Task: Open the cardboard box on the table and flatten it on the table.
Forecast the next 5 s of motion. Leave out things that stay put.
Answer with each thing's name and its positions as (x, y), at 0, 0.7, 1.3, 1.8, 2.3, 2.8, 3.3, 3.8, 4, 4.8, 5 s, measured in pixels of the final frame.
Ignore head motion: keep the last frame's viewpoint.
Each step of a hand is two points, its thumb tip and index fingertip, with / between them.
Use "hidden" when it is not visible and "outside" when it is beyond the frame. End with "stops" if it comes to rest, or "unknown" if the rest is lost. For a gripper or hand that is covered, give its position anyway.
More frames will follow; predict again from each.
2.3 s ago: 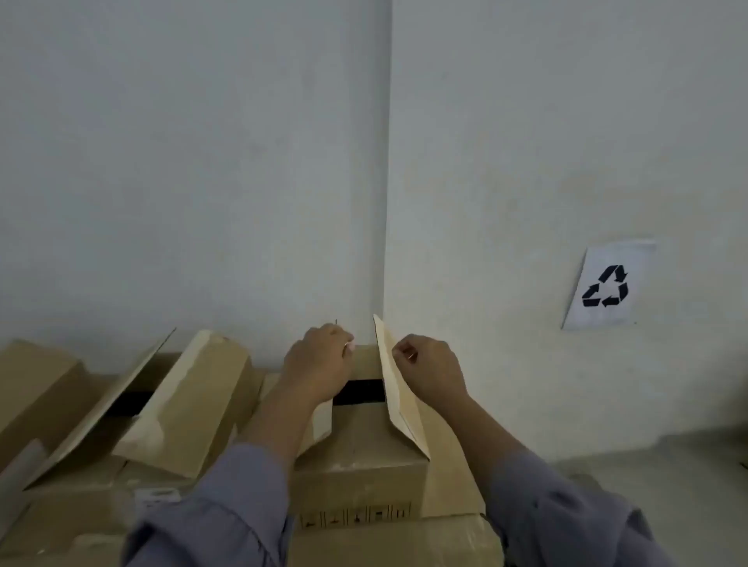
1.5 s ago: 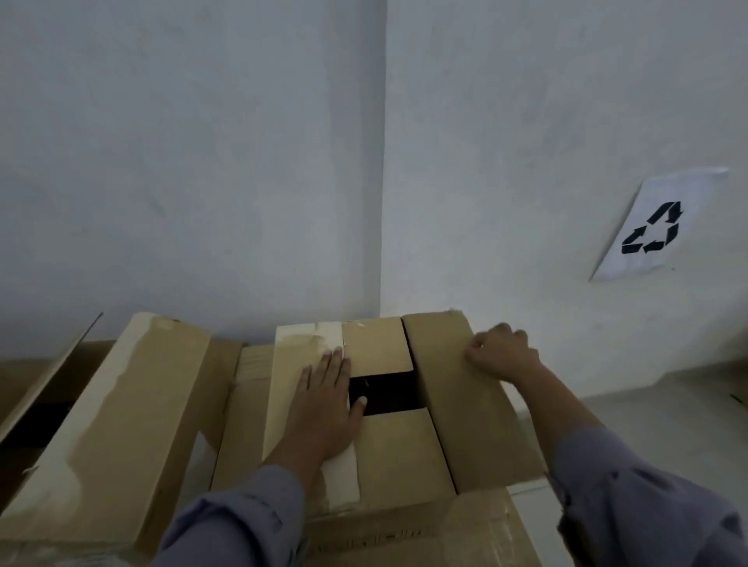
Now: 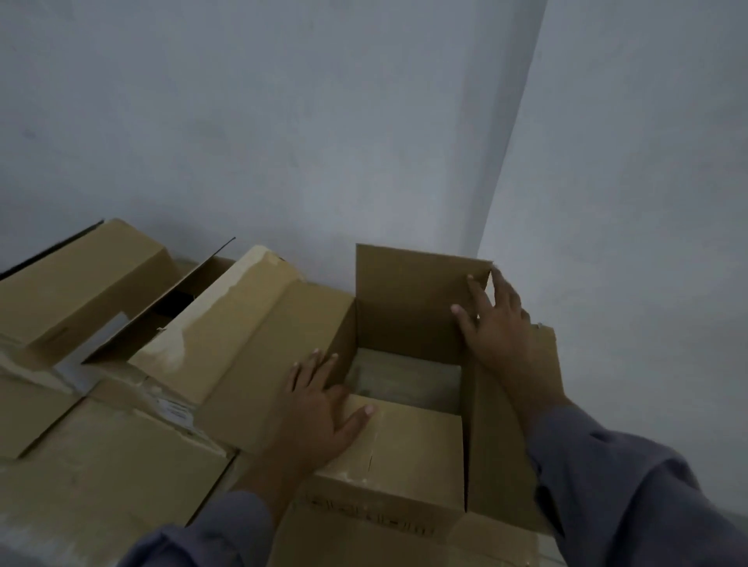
cardboard box with blank white label: (403, 403) (400, 408) (379, 427) (391, 466) (381, 489) (449, 409) (415, 431) (399, 481) (400, 481) (404, 466) (403, 462)
left hand: (369, 404)/(352, 395) (379, 470)/(337, 410) (297, 375)/(241, 327) (307, 397)/(265, 332) (310, 410)/(286, 352) (280, 340)/(265, 332) (239, 421)/(242, 414) (284, 504)/(258, 488) (339, 513)/(322, 459) (395, 516)/(392, 468) (405, 436)/(399, 402)
right hand: (457, 306)/(474, 279) (457, 308)/(468, 309) (571, 315)/(560, 301) (597, 372)/(583, 357) (650, 392)/(628, 395) (486, 479)/(504, 483) (530, 560)/outside outside (440, 527)/(486, 494) (417, 497)/(440, 480) (425, 431)/(450, 406)

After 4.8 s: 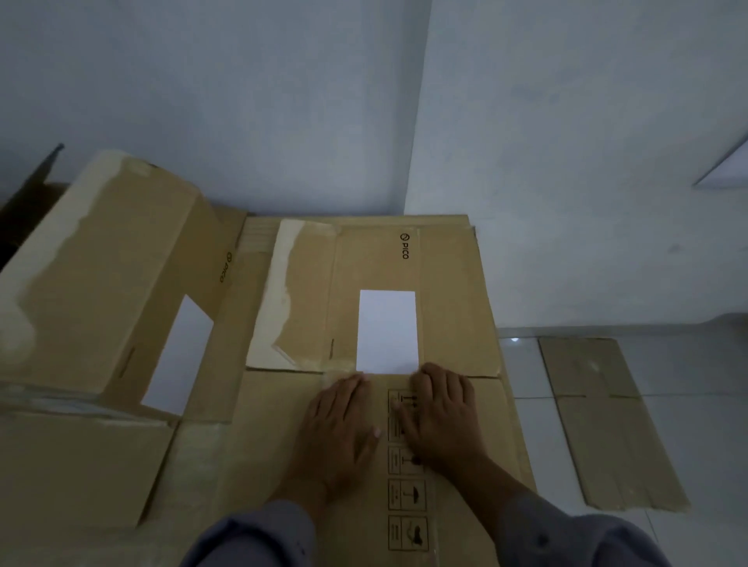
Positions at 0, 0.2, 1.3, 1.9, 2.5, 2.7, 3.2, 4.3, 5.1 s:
cardboard box with blank white label: (376, 376) (373, 368) (370, 348) (380, 374) (388, 396) (393, 406) (530, 426) outside outside
left hand: (377, 426)/(364, 381) (372, 347)/(357, 312) (353, 267)/(347, 239) (325, 369)/(305, 339) (302, 373)/(256, 364) (274, 364)/(255, 375) (379, 348)/(364, 353) outside outside/(746, 416)
right hand: (397, 402)/(415, 378) (392, 336)/(412, 303) (396, 261)/(416, 234) (420, 350)/(447, 318) (454, 373)/(507, 355) (505, 375)/(518, 382) (660, 410)/(658, 413) outside outside

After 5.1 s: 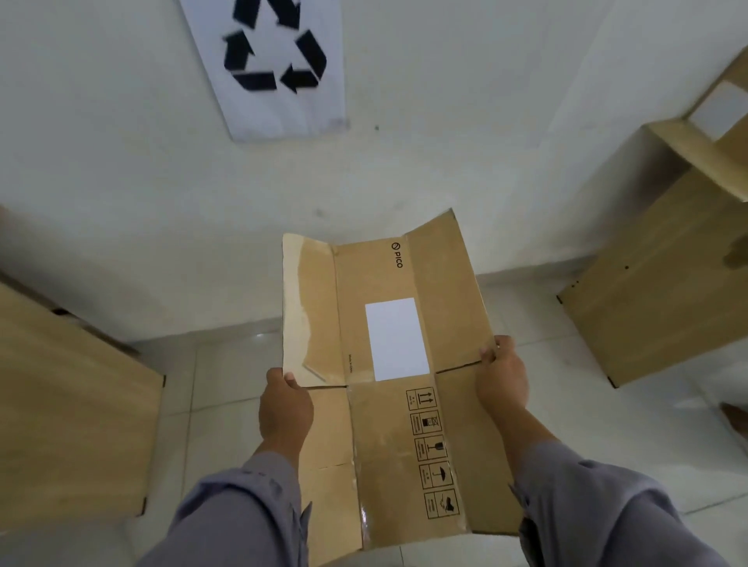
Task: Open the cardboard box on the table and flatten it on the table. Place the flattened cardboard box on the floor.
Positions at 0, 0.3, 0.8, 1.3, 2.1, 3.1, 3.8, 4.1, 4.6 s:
cardboard box with blank white label: (393, 382) (380, 403) (370, 418) (371, 418) (368, 400) (311, 429) hidden hidden hidden
left hand: (282, 375)/(283, 384) (299, 400)/(297, 404) (322, 419)/(314, 415) (357, 504)/(351, 450) (349, 471)/(348, 428) (108, 491)/(109, 454) outside outside outside
right hand: (493, 349)/(492, 346) (453, 375)/(453, 373) (420, 396)/(422, 386) (389, 497)/(386, 451) (394, 462)/(382, 424) (225, 426)/(213, 413) outside outside outside

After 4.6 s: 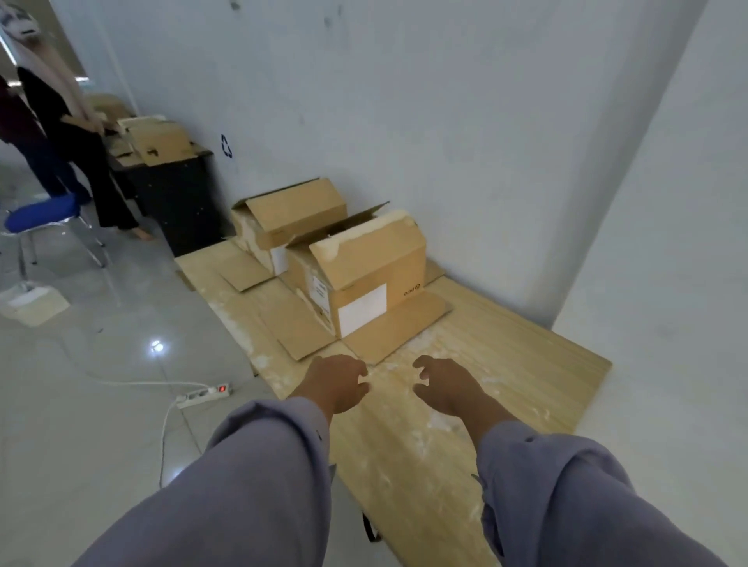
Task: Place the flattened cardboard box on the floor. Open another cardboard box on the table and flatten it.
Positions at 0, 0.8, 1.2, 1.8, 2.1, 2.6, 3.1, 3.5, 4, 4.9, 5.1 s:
cardboard box with barcode shipping label: (356, 275) (363, 279) (367, 288) (390, 302) (382, 291) (398, 303) (398, 298) (401, 302) (387, 301) (372, 298) (379, 290)
left hand: (373, 381)/(366, 368) (303, 229)/(312, 220) (334, 236)/(333, 232) (349, 246)/(354, 224) (324, 211)/(340, 198) (337, 218)/(341, 235) (358, 260)/(374, 253) (361, 265)/(369, 261) (333, 218)/(332, 217) (335, 222)/(335, 210) (338, 210)/(338, 199)
right hand: (414, 383)/(414, 362) (339, 237)/(346, 227) (347, 196)/(363, 211) (385, 266)/(395, 275) (395, 267)/(399, 273) (412, 271)/(423, 273) (418, 236)/(440, 213) (436, 236)/(454, 235) (471, 259)/(479, 254) (460, 273)/(456, 284) (476, 283)/(463, 280)

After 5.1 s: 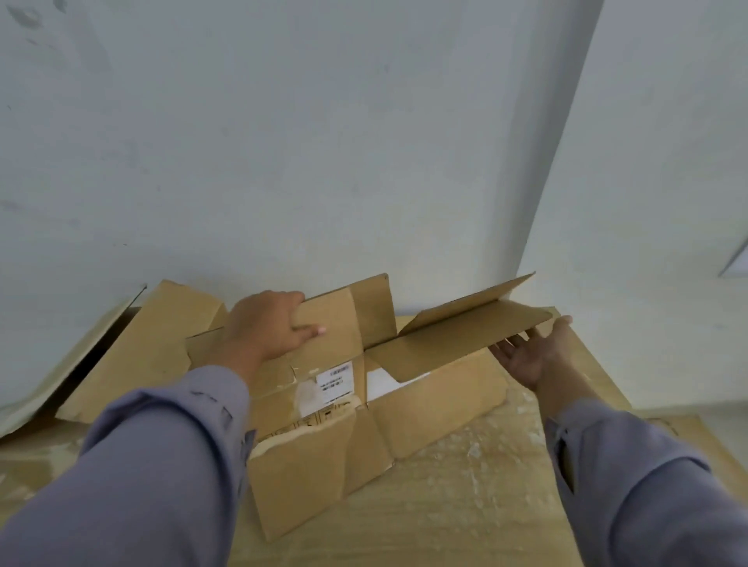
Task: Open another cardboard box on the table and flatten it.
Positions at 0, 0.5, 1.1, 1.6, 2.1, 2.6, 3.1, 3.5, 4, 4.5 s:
cardboard box with barcode shipping label: (365, 380) (422, 354) (415, 349) (420, 420) stops
left hand: (326, 322)/(300, 307) (325, 288)/(301, 302) (295, 338)/(297, 359) (326, 453)/(308, 454) (415, 462)/(400, 428) (416, 458)/(400, 424) (420, 379)/(406, 356) (422, 374)/(407, 349) (406, 344)/(391, 323) (390, 383)/(372, 363)
right hand: (561, 311)/(511, 315) (453, 409)/(462, 421) (476, 424)/(472, 433) (521, 460)/(542, 455) (436, 469)/(445, 430) (430, 461)/(443, 435) (433, 378)/(452, 352) (432, 364)/(451, 358) (433, 338)/(452, 320) (455, 372)/(473, 353)

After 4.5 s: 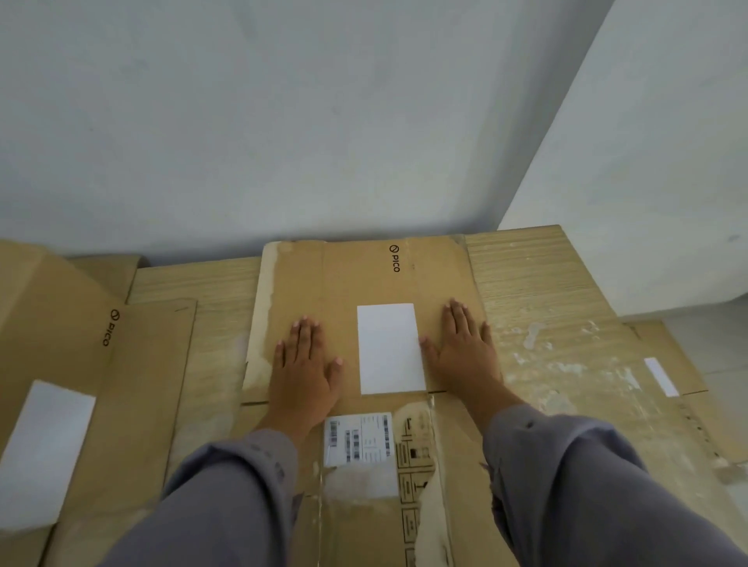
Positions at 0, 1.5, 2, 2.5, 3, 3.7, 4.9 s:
cardboard box with barcode shipping label: (380, 397) (501, 445) outside outside outside outside (746, 414)
left hand: (337, 357)/(313, 322) (344, 388)/(332, 386) (732, 446)/(688, 422) outside outside outside (688, 415)/(676, 412)
right hand: (427, 332)/(452, 302) (662, 426)/(668, 420) outside outside outside outside outside

